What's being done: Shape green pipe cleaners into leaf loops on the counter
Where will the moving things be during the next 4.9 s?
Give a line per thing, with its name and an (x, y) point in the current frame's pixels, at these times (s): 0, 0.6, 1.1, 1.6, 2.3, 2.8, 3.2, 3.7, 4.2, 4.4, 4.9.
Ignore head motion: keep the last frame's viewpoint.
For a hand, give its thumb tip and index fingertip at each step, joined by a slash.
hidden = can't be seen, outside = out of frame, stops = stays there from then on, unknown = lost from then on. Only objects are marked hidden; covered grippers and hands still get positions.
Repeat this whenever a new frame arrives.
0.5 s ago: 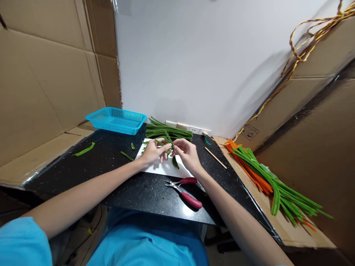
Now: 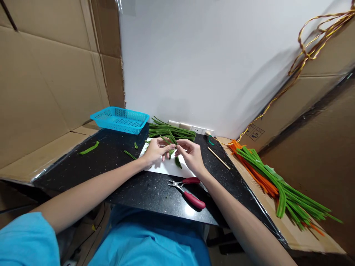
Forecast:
green pipe cleaner leaf loop: (172, 139) (173, 140) (175, 140) (174, 142) (172, 140) (173, 139) (177, 139) (174, 142) (176, 146) (176, 148) (172, 144)
right hand: (175, 145)/(175, 144) (177, 144)/(174, 143) (175, 147)/(177, 132) (174, 148)/(171, 138) (176, 149)/(170, 141) (178, 150)/(172, 140) (180, 145)/(179, 135) (176, 146)/(176, 138) (175, 148)/(178, 144) (176, 146)/(179, 143) (176, 148)/(175, 146)

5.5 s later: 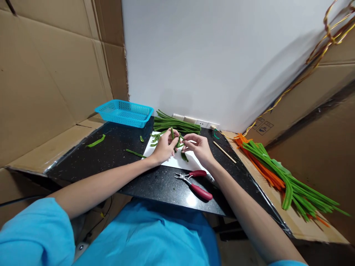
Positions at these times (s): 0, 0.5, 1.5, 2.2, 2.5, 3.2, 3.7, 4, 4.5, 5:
green pipe cleaner leaf loop: (178, 138) (179, 139) (181, 142) (182, 141) (181, 141) (183, 141) (183, 144) (186, 145) (186, 145) (185, 142)
left hand: (182, 138)/(178, 137) (183, 139)/(178, 138) (188, 147)/(182, 147) (190, 148)/(184, 150) (189, 147)/(183, 150) (189, 147)/(185, 151) (189, 151)/(183, 153) (189, 151)/(181, 155) (190, 153)/(184, 155) (189, 149)/(188, 149)
right hand: (182, 141)/(183, 140) (182, 142)/(182, 141) (183, 139)/(185, 143) (185, 139)/(186, 141) (186, 138)/(186, 141) (183, 141)/(185, 146) (193, 134)/(190, 132) (192, 142)/(181, 142) (194, 145)/(186, 144) (186, 142)/(186, 145)

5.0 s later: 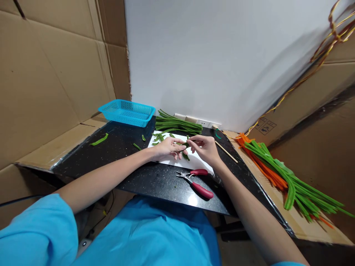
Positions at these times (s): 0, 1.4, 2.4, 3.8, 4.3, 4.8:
green pipe cleaner leaf loop: (186, 141) (181, 140) (181, 138) (180, 141) stops
left hand: (190, 148)/(189, 148) (186, 140)/(183, 141) (181, 138)/(180, 140) (185, 142)/(183, 141) (182, 143)/(182, 143) (184, 145)/(183, 146)
right hand: (187, 140)/(188, 143) (186, 140)/(184, 140) (188, 142)/(179, 145) (184, 140)/(185, 141) (183, 141)/(183, 143) (183, 143)/(184, 148)

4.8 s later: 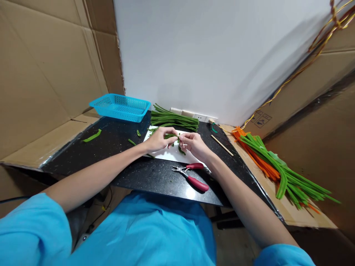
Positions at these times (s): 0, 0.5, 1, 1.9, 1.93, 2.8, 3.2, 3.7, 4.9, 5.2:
right hand: (178, 137)/(180, 142) (179, 136)/(181, 142) (180, 135)/(180, 130) (182, 136)/(179, 139) (181, 135)/(179, 139) (179, 136)/(180, 140) (181, 132)/(180, 139) (178, 135)/(183, 143) (178, 137)/(181, 144) (178, 138)/(176, 131)

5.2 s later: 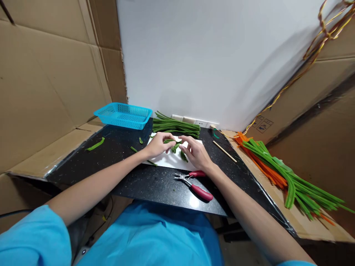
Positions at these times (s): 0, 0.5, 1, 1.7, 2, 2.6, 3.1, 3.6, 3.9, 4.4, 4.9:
left hand: (177, 143)/(176, 145) (179, 144)/(177, 144) (177, 142)/(176, 142) (179, 140)/(179, 140) (178, 143)/(181, 144) (184, 140)/(180, 139) (182, 136)/(177, 141) (184, 141)/(183, 146) (183, 143)/(182, 150) (183, 144)/(185, 141) (184, 140)/(184, 139)
right hand: (180, 145)/(178, 139) (181, 144)/(181, 147) (182, 145)/(182, 146) (182, 140)/(183, 144) (183, 142)/(185, 146) (180, 142)/(180, 144) (185, 142)/(183, 142) (182, 143)/(183, 147) (181, 143)/(186, 150) (184, 140)/(188, 150) (184, 139)/(190, 150)

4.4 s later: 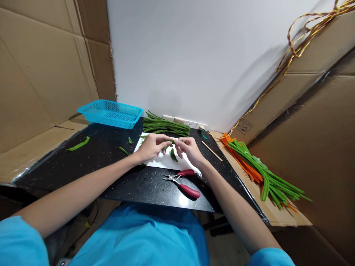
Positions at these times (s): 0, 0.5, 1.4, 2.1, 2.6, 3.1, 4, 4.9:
left hand: (173, 144)/(175, 141) (174, 140)/(174, 139) (178, 148)/(173, 155) (178, 147)/(170, 152) (177, 148)/(170, 156) (176, 151)/(167, 158) (176, 146)/(172, 146) (163, 138)/(165, 136)
right hand: (174, 140)/(178, 150) (174, 138)/(179, 149) (175, 139)/(182, 151) (171, 143)/(173, 148) (172, 143)/(174, 145) (169, 147)/(171, 150) (171, 143)/(171, 143) (173, 143)/(172, 137)

